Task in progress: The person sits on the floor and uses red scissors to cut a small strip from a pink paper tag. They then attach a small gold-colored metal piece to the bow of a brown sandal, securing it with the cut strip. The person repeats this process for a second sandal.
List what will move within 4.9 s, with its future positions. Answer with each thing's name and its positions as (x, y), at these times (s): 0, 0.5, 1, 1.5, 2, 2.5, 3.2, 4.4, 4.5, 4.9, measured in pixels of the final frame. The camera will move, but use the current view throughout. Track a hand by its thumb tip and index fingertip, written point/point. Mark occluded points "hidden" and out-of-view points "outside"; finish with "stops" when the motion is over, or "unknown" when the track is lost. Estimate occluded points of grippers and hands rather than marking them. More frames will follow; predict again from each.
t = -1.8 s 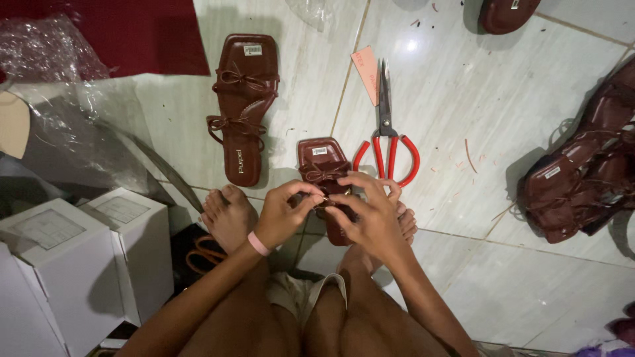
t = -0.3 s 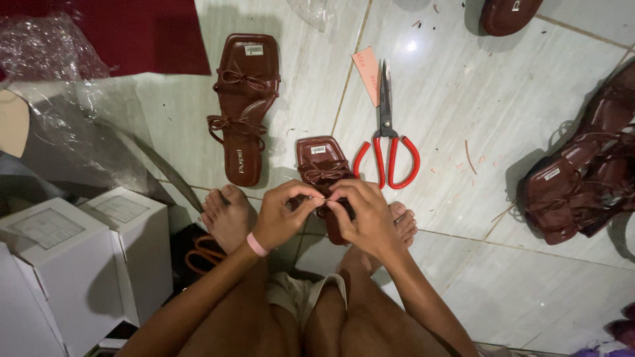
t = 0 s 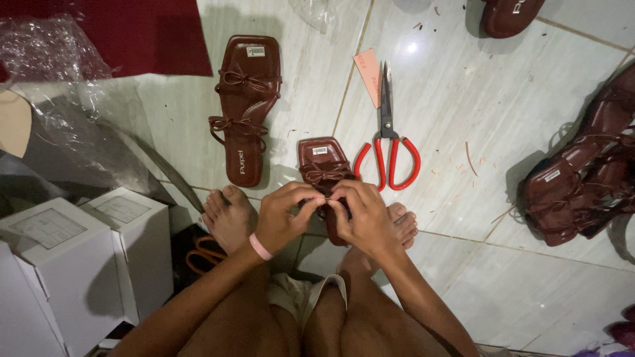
brown sandal with bows: (329, 190) (332, 190) (333, 195) (338, 195) stops
left hand: (320, 201)/(319, 193) (318, 197)/(321, 193) (323, 199)/(324, 193) (325, 205)/(334, 191) (330, 209)/(328, 199) (329, 195)/(327, 176) (338, 185)/(341, 178) (341, 185)/(342, 163) stops
right hand: (332, 202)/(336, 195) (333, 200)/(336, 192) (333, 205)/(336, 193) (344, 214)/(352, 188) (347, 214)/(355, 186) (420, 192)/(426, 186) (476, 186)/(484, 188) (420, 184)/(423, 176) (405, 183)/(408, 175) (395, 177)/(398, 169)

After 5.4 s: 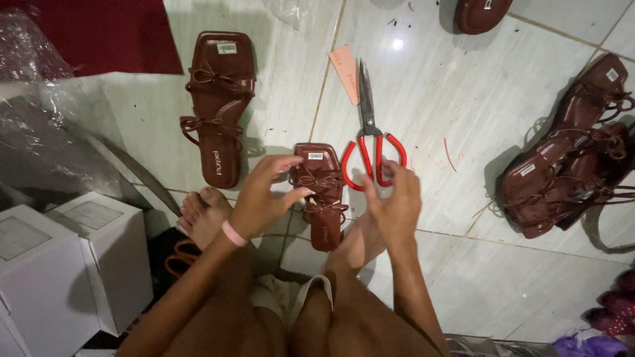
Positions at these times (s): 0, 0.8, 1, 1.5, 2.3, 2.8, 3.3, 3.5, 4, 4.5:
red-handled scissors: (370, 131) (380, 201) (374, 213) (368, 217) (366, 218) (393, 198) (396, 104) (391, 91) stops
left hand: (307, 195)/(301, 161) (321, 195)/(321, 181) (322, 195)/(322, 180) (320, 191)/(317, 176) (319, 190)/(317, 183) (319, 188)/(316, 177) (319, 188)/(321, 168) (318, 187)/(319, 169) (314, 184)/(312, 162) (292, 168)/(295, 157)
right hand: (364, 175)/(389, 161) (378, 228)/(380, 209) (375, 243)/(374, 225) (366, 237)/(377, 222) (366, 235)/(378, 229) (385, 209)/(392, 209) (397, 148)/(411, 128) (433, 159)/(439, 149) (411, 162)/(416, 159) (388, 173)/(390, 165)

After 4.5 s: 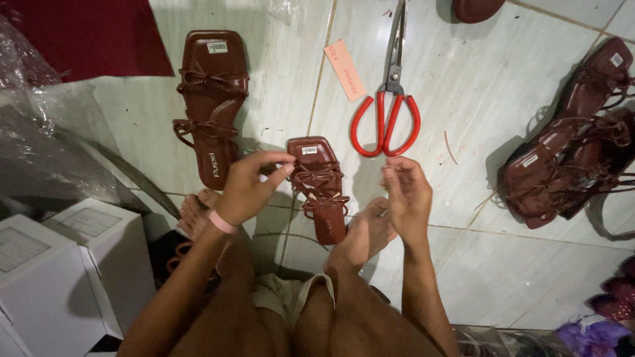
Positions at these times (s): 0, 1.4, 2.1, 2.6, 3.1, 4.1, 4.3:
right hand: (388, 171)/(390, 163) (311, 170)/(303, 144) (309, 180)/(307, 171) (306, 180)/(306, 172) (302, 182)/(304, 172) stops

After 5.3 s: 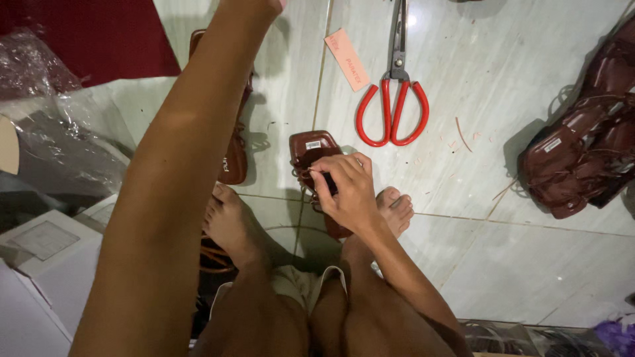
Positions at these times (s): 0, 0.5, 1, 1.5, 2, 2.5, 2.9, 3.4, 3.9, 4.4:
small gold metal piece: hidden hidden (299, 164) (304, 170) (306, 173) (308, 175) stops

